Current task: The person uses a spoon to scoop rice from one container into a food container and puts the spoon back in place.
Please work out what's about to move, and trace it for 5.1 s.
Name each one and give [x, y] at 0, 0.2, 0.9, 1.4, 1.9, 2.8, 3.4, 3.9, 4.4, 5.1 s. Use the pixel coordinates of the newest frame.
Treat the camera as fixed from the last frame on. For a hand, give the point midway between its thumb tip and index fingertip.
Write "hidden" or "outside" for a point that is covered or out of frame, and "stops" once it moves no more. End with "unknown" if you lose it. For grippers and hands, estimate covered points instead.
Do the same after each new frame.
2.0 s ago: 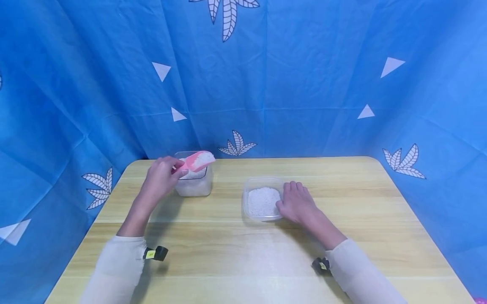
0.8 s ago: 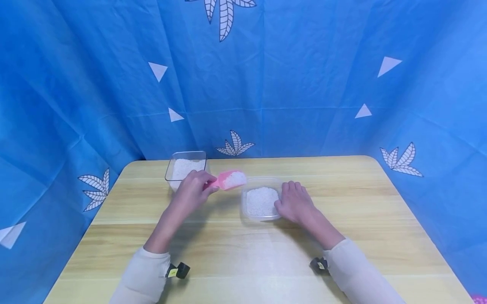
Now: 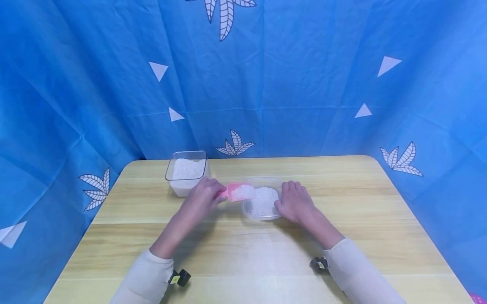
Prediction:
pink plastic scoop: [239, 193] [240, 194] [240, 194] [241, 195] [242, 195] [227, 175] [204, 164] [193, 163] [183, 165] [173, 170]
left hand: [223, 195] [224, 196] [223, 192] [222, 190] [226, 188] [208, 173] [187, 169] [176, 166] [166, 167] [154, 169]

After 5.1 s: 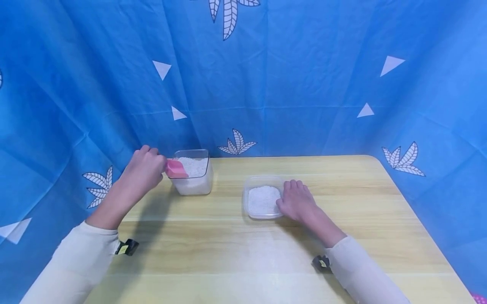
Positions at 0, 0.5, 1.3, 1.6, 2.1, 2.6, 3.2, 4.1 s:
pink plastic scoop: [176, 169] [178, 170] [186, 171] [191, 172] stops
left hand: [157, 168] [163, 167] [172, 169] [180, 170] stops

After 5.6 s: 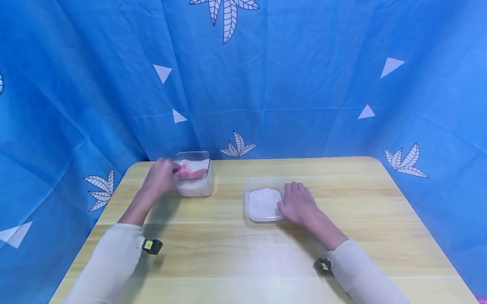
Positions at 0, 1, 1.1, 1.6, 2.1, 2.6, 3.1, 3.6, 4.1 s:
pink plastic scoop: [192, 171] [189, 166] [189, 166] [188, 165] [190, 164] [198, 164] [208, 167] [222, 175] [234, 180]
left hand: [177, 172] [172, 171] [172, 171] [171, 170] [173, 169] [180, 169] [191, 173] [204, 180] [218, 185]

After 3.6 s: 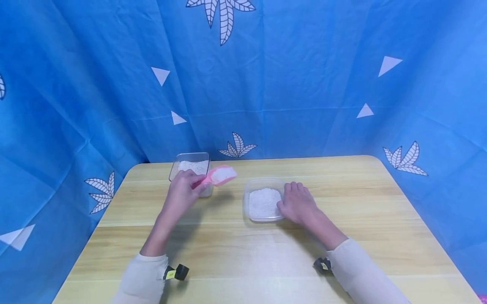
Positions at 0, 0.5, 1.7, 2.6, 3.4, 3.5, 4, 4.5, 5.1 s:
pink plastic scoop: [221, 176] [233, 181] [254, 187] [260, 190] [258, 190] [257, 190] [251, 190] [249, 190] [247, 185]
left hand: [203, 181] [217, 186] [240, 189] [248, 192] [247, 191] [246, 192] [238, 190] [235, 189] [232, 184]

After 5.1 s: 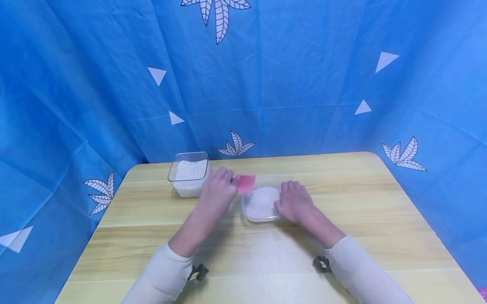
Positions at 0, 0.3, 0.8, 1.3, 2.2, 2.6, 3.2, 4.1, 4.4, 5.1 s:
pink plastic scoop: [245, 183] [241, 177] [230, 171] [215, 167] [189, 159] [184, 159] [181, 162] [187, 170] [189, 174] [191, 174]
left hand: [231, 182] [224, 176] [213, 172] [199, 171] [171, 162] [167, 160] [165, 164] [178, 170] [183, 171] [181, 172]

